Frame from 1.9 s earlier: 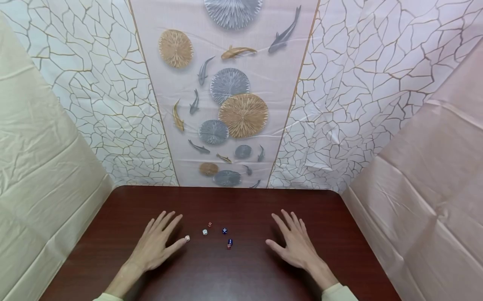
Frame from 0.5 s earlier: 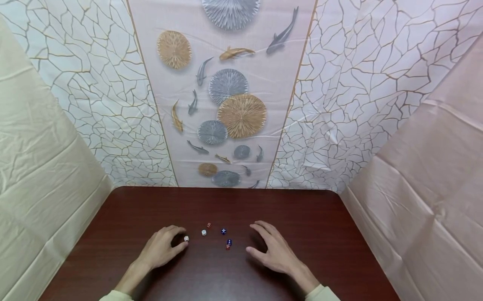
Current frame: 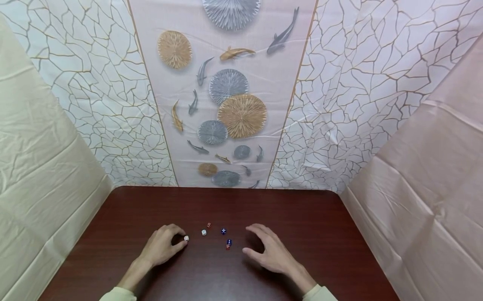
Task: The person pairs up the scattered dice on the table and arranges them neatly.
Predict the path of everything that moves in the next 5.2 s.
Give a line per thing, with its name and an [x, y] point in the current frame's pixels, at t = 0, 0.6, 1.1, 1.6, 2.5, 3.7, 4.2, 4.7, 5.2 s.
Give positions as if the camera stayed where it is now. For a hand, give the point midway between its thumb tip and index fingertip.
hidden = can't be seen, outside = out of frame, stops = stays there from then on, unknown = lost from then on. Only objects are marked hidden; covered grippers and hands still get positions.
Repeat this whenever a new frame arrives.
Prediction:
white die: [186, 238] [186, 239] [195, 243] [208, 258] [220, 280] [221, 285] stops
left hand: [191, 237] [192, 238] [201, 242] [213, 258] [225, 279] [226, 283] stops
right hand: [250, 237] [244, 239] [241, 239] [240, 236] [235, 234] [218, 230] [213, 229] stops

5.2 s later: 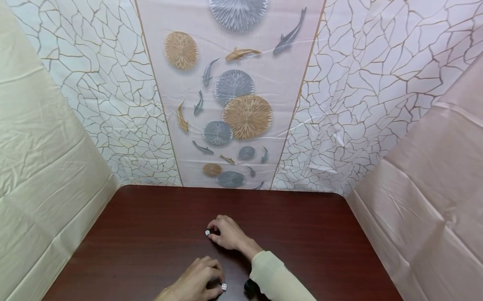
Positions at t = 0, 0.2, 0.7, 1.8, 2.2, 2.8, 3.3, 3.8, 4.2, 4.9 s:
white die: [208, 232] [207, 233] [207, 234] [214, 233] [222, 240] [234, 262] [236, 281] [233, 288] stops
right hand: [213, 231] [213, 231] [213, 232] [219, 232] [227, 240] [239, 261] [241, 280] [238, 288] stops

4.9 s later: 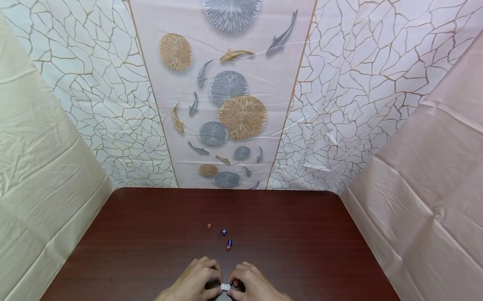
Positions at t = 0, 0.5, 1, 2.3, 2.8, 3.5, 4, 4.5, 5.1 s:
left hand: [227, 286] [226, 286] [226, 286] [225, 251] [226, 235] stops

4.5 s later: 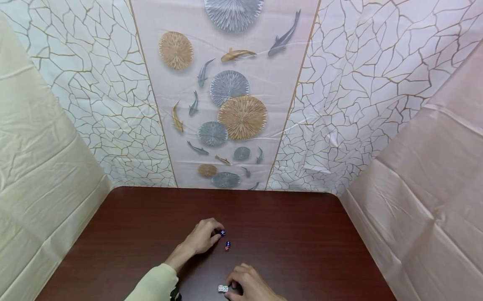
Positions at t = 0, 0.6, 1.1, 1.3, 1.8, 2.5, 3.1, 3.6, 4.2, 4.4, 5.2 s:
blue die: [223, 233] [222, 234] [219, 236] [218, 237] [215, 248] [218, 264] [221, 269] stops
left hand: [226, 231] [227, 233] [223, 235] [222, 237] [219, 247] [223, 263] [226, 267] stops

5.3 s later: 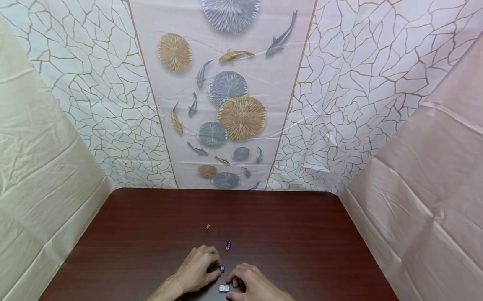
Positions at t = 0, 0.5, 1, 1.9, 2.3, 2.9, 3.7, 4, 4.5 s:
blue die: [228, 243] [228, 243] [228, 243] [228, 243] [228, 243] [229, 243] [233, 244] [235, 245] [236, 251]
right hand: [231, 287] [239, 264] [239, 248] [235, 243] [235, 243] [235, 242] [238, 244] [241, 244] [242, 252]

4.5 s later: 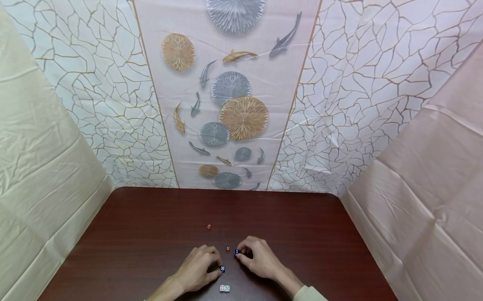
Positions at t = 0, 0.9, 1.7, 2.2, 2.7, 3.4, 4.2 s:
blue die: [237, 252] [230, 268] stops
right hand: [242, 252] [236, 269] stops

